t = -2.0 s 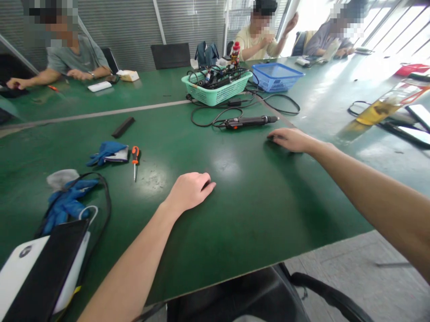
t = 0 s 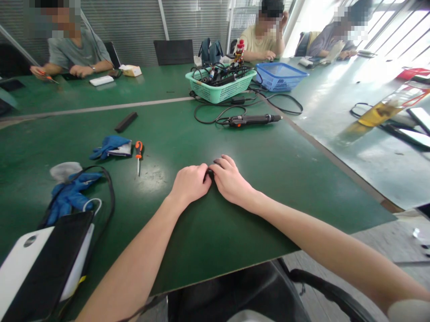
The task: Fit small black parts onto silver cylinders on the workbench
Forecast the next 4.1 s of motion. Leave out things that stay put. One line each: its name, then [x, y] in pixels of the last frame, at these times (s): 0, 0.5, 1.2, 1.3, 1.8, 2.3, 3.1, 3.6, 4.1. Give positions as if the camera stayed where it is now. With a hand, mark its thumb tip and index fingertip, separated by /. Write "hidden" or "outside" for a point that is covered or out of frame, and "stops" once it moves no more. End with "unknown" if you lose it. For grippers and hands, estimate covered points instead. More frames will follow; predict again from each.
small black part: [208, 174] [207, 173] [212, 172] [211, 172] [213, 181] [215, 183] stops
left hand: [206, 175]/[205, 174] [208, 173]/[209, 169] [211, 174]/[218, 163] [212, 174]/[217, 163] [216, 179]/[215, 182] [218, 183]/[218, 184] stops
right hand: [216, 174]/[207, 170] [230, 172]/[221, 167] [230, 179]/[223, 175] [230, 181]/[223, 178] [231, 183]/[224, 179] [230, 183]/[224, 179] [228, 183]/[222, 179] [235, 168]/[224, 163] [229, 162]/[222, 156]

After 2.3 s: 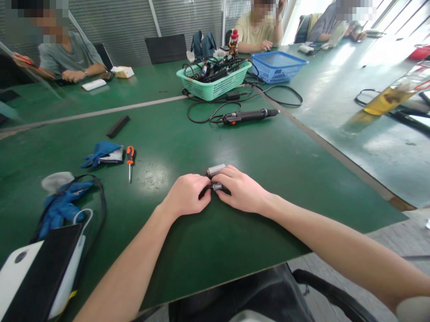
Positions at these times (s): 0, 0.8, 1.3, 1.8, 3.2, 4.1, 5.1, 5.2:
right hand: [219, 190]/[213, 186] [218, 191]/[211, 187] [224, 175]/[213, 169] [219, 167]/[212, 160] [218, 193]/[214, 186] stops

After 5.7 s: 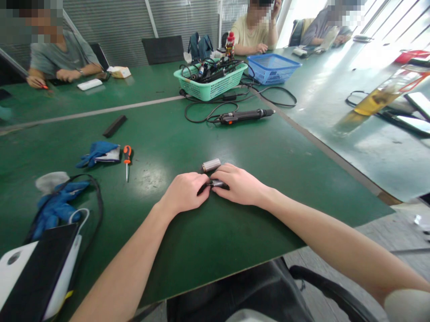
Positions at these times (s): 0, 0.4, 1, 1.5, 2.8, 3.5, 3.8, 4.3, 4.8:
silver cylinder: [217, 182] [217, 183] [217, 183] [217, 182] [217, 183] hidden hidden hidden [290, 147]
right hand: [215, 189]/[213, 185] [215, 189]/[212, 185] [216, 188]/[213, 185] [216, 189]/[213, 185] [216, 189]/[213, 184] [219, 191]/[210, 189] [248, 176]/[236, 175] [288, 157]/[279, 151] [252, 168]/[242, 153]

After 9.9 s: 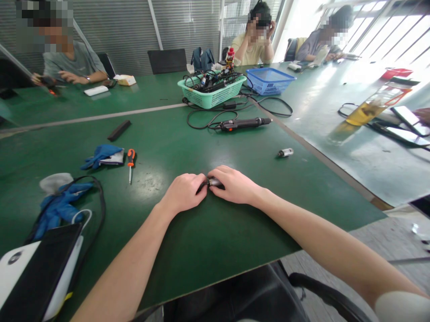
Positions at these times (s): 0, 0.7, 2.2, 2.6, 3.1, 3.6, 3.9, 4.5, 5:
silver cylinder: [214, 182] [215, 182] hidden hidden hidden hidden [212, 174] [215, 170] [215, 162]
silver cylinder: [286, 153] [286, 153] hidden hidden hidden hidden [215, 199] [222, 190] [220, 182]
small black part: [202, 186] [203, 186] [202, 187] [202, 186] [198, 185] [196, 183] [199, 184] [209, 194] [208, 188]
left hand: [205, 186]/[203, 187] [206, 186]/[203, 186] [206, 186]/[204, 187] [205, 186]/[203, 187] [201, 184]/[200, 184] [198, 182]/[197, 183] [201, 185]/[201, 184] [217, 196]/[210, 194] [212, 190]/[208, 185]
right hand: [213, 187]/[209, 181] [213, 188]/[207, 181] [249, 150]/[241, 150] [278, 147]/[273, 146] [217, 169]/[213, 167] [205, 176]/[201, 167] [218, 178]/[209, 171] [221, 176]/[213, 171] [218, 186]/[212, 182]

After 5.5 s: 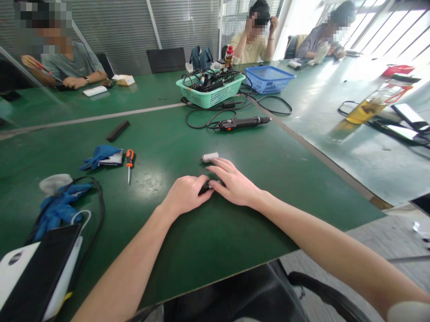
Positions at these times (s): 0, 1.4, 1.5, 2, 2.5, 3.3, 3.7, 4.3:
right hand: [212, 182]/[206, 170] [212, 179]/[207, 166] [212, 179]/[207, 166] [216, 180]/[208, 176] [211, 190]/[210, 184] stops

